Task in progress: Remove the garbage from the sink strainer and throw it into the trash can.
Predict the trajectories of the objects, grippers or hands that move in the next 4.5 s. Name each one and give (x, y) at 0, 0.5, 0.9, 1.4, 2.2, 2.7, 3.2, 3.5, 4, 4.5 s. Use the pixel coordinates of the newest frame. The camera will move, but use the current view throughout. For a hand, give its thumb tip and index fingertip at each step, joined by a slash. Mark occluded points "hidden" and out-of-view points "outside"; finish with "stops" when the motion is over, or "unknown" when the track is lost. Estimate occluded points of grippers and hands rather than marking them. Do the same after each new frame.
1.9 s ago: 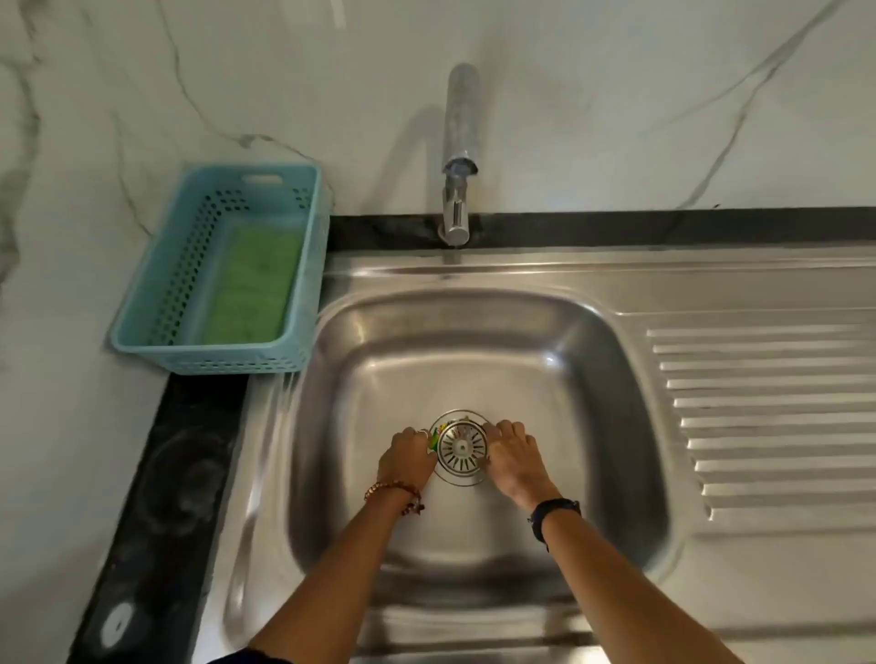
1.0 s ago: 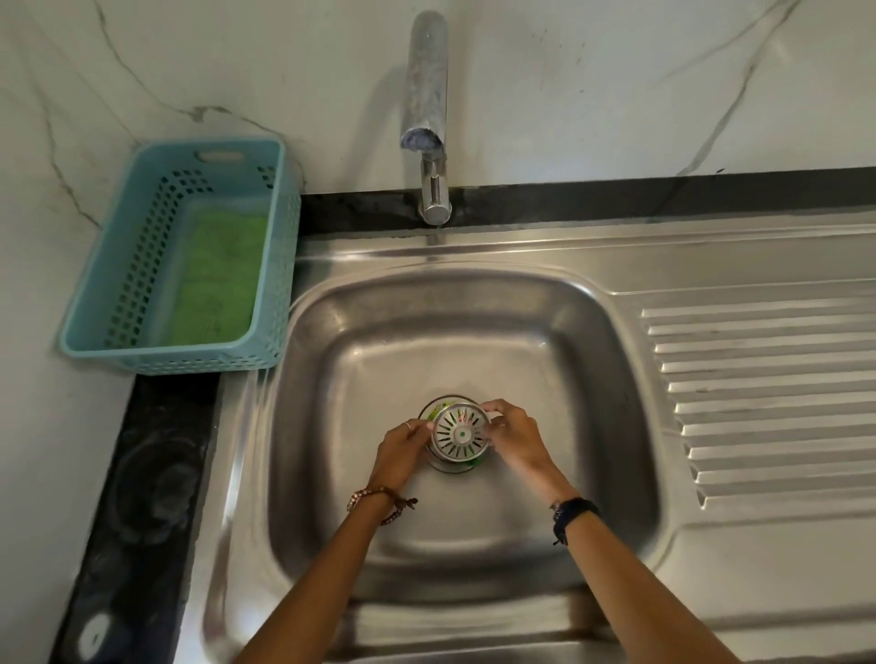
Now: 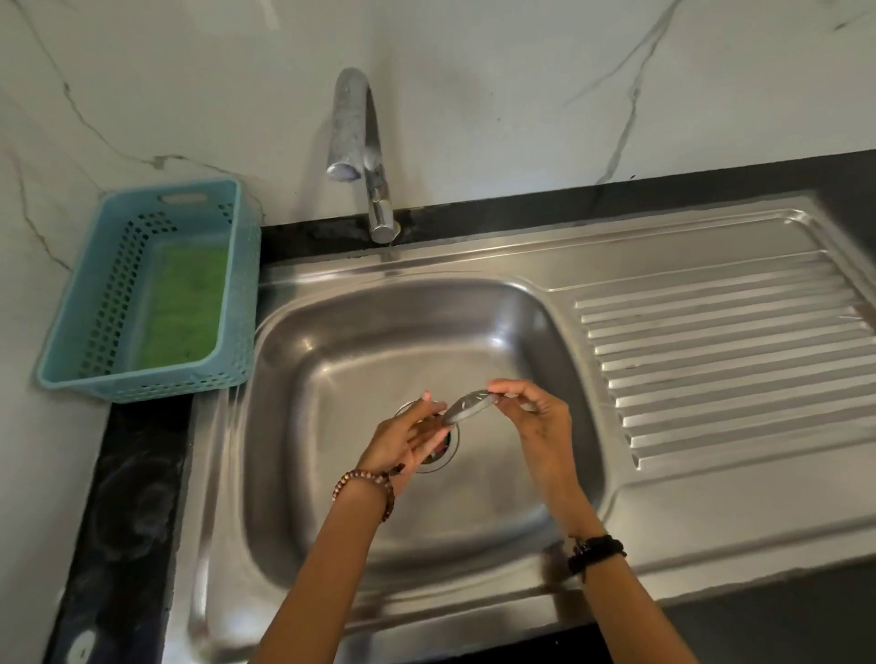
round metal sink strainer: (468, 407) (588, 366) (615, 355) (617, 359) stops
green snack wrapper pieces: (404, 437) (404, 437) (404, 437) (404, 437) (414, 447) (409, 449) (400, 437) (340, 487) outside outside
left hand: (430, 398)/(443, 409) (569, 370)/(556, 346) (603, 349)/(589, 338) (597, 357)/(583, 345) (392, 451)/(388, 444) (398, 458)/(392, 456) (383, 447)/(379, 448) (319, 497)/(312, 506) outside outside
right hand: (491, 398)/(487, 388) (614, 369)/(627, 348) (645, 356)/(663, 335) (644, 348)/(647, 334) (442, 427)/(436, 428) (425, 431)/(427, 435) (430, 427)/(428, 427) (379, 461)/(382, 475) outside outside

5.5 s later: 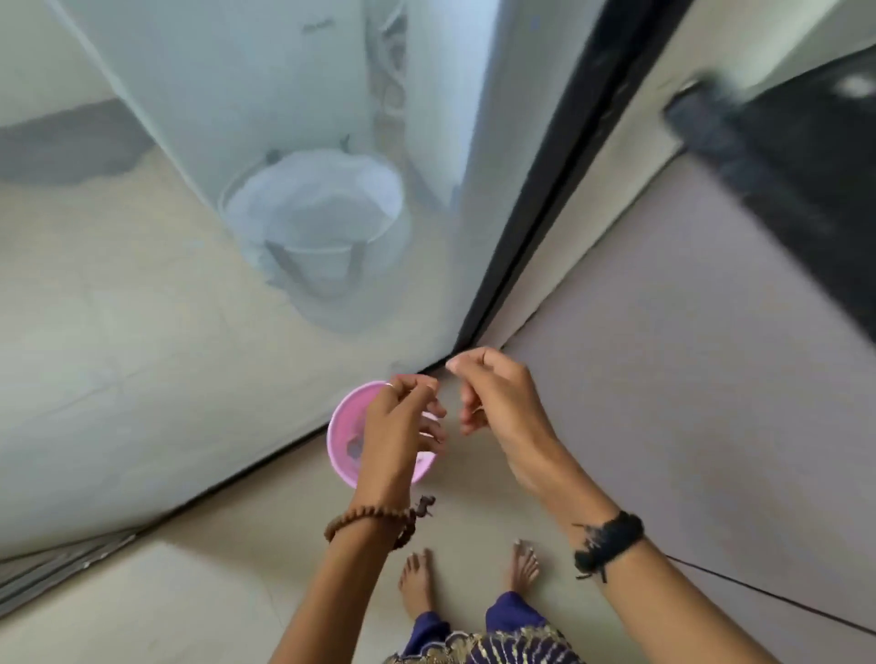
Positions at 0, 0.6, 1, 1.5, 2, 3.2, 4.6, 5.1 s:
small pink and white wrapper scraps: outside outside outside outside outside (384, 433) hidden hidden
left hand: (430, 386)/(437, 390) outside outside outside outside (387, 454)/(377, 438) outside outside
right hand: (452, 363)/(447, 373) outside outside outside outside (400, 427)/(395, 417) outside outside

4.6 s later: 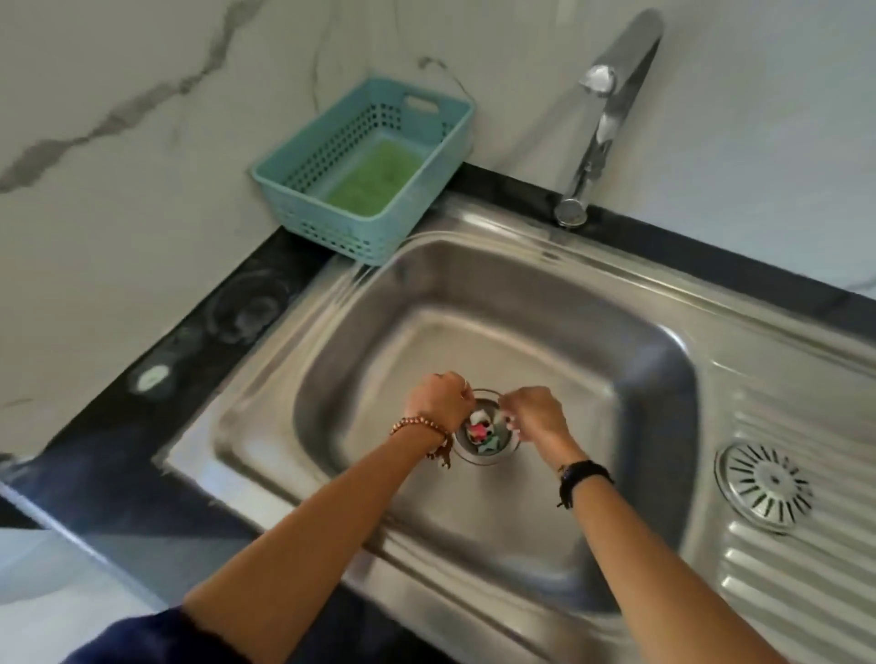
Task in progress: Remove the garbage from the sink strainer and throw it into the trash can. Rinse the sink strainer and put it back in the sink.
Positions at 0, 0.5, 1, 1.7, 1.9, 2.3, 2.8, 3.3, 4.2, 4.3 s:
white, green and red wrapper scraps: (482, 433) (480, 430) (478, 428) (432, 385) (209, 515) outside outside hidden hidden hidden
left hand: (467, 394)/(466, 397) (483, 424)/(481, 415) (456, 421)/(449, 416) (394, 383)/(403, 380) (178, 508)/(193, 525) outside outside outside (543, 445)/(566, 455) (588, 448)/(616, 459)
right hand: (505, 401)/(499, 411) (499, 423)/(496, 426) (497, 417)/(496, 420) (456, 394)/(453, 373) (239, 525)/(211, 534) outside outside outside (580, 411)/(568, 413) (665, 418)/(658, 413)

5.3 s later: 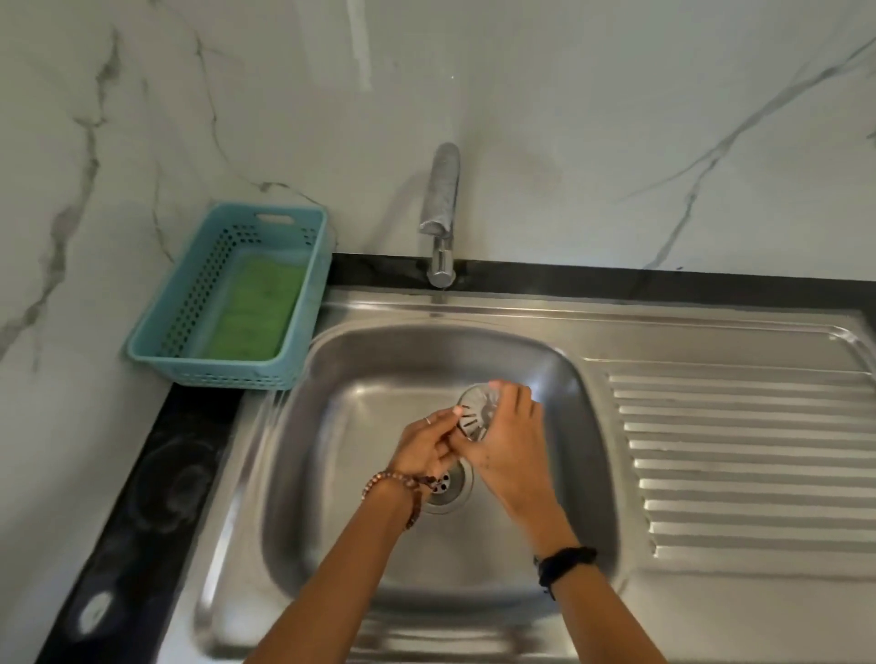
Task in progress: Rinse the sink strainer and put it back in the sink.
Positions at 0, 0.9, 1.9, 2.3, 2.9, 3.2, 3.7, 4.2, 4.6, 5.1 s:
round metal sink strainer: (478, 412) (423, 369) (417, 374) (430, 376) (421, 378) (423, 373) (429, 371) (428, 385) (429, 379) (428, 392)
left hand: (463, 412)/(471, 414) (406, 362)/(409, 358) (393, 367)/(407, 366) (413, 384)/(424, 369) (397, 383)/(406, 361) (410, 385)/(410, 379) (402, 394)/(416, 373) (405, 376)/(400, 361) (413, 386)/(413, 369) (405, 385)/(409, 377)
right hand: (450, 429)/(486, 386) (432, 283)/(432, 247) (419, 369)/(419, 358) (424, 391)/(420, 366) (430, 383)/(440, 371) (436, 369)/(431, 365) (445, 366)/(442, 356) (450, 375)/(442, 358) (442, 364)/(435, 342) (447, 378)/(439, 368)

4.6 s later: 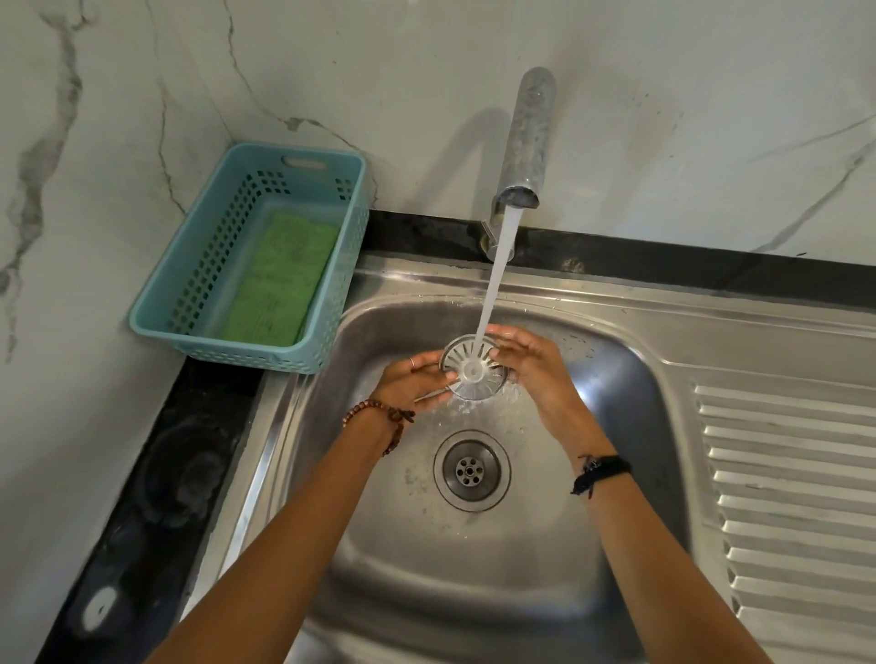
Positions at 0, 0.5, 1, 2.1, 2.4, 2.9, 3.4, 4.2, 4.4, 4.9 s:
round metal sink strainer: (474, 368) (470, 383) (466, 388) (480, 380) (467, 418) (484, 442) (471, 469) (471, 469) (471, 469) (460, 468)
left hand: (456, 378)/(456, 358) (446, 375)/(451, 366) (443, 398)/(441, 379) (458, 388)/(459, 362) (444, 420)/(440, 400) (441, 454)/(446, 448) (444, 467)/(450, 465) (439, 460)/(426, 427) (444, 465)/(434, 444) (375, 386)/(382, 389)
right hand: (492, 355)/(484, 328) (496, 372)/(487, 359) (505, 396)/(483, 387) (514, 284)/(512, 287) (490, 423)/(491, 419) (521, 449)/(517, 437) (508, 470)/(500, 457) (496, 465)/(506, 450) (495, 467)/(509, 444) (386, 386)/(389, 366)

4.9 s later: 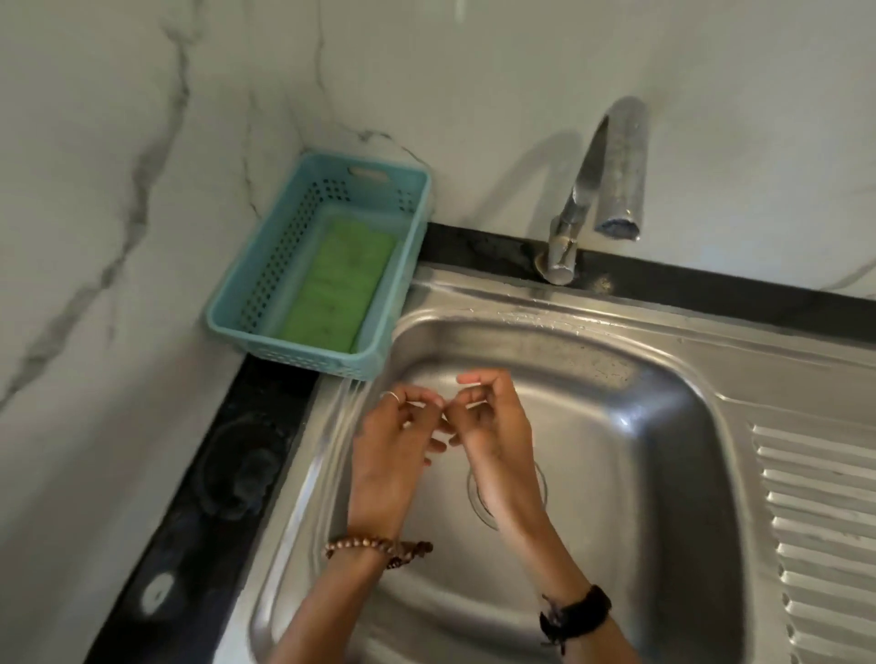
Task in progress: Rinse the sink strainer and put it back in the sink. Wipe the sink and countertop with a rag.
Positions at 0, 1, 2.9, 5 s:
green rag: (337, 285) (328, 243) (414, 345) (542, 347)
left hand: (435, 399)/(444, 403) (298, 231)/(297, 215) (394, 281)/(374, 274) (468, 357)/(453, 312)
right hand: (447, 400)/(453, 381) (318, 231)/(353, 215) (362, 356)/(359, 314) (554, 330)/(550, 296)

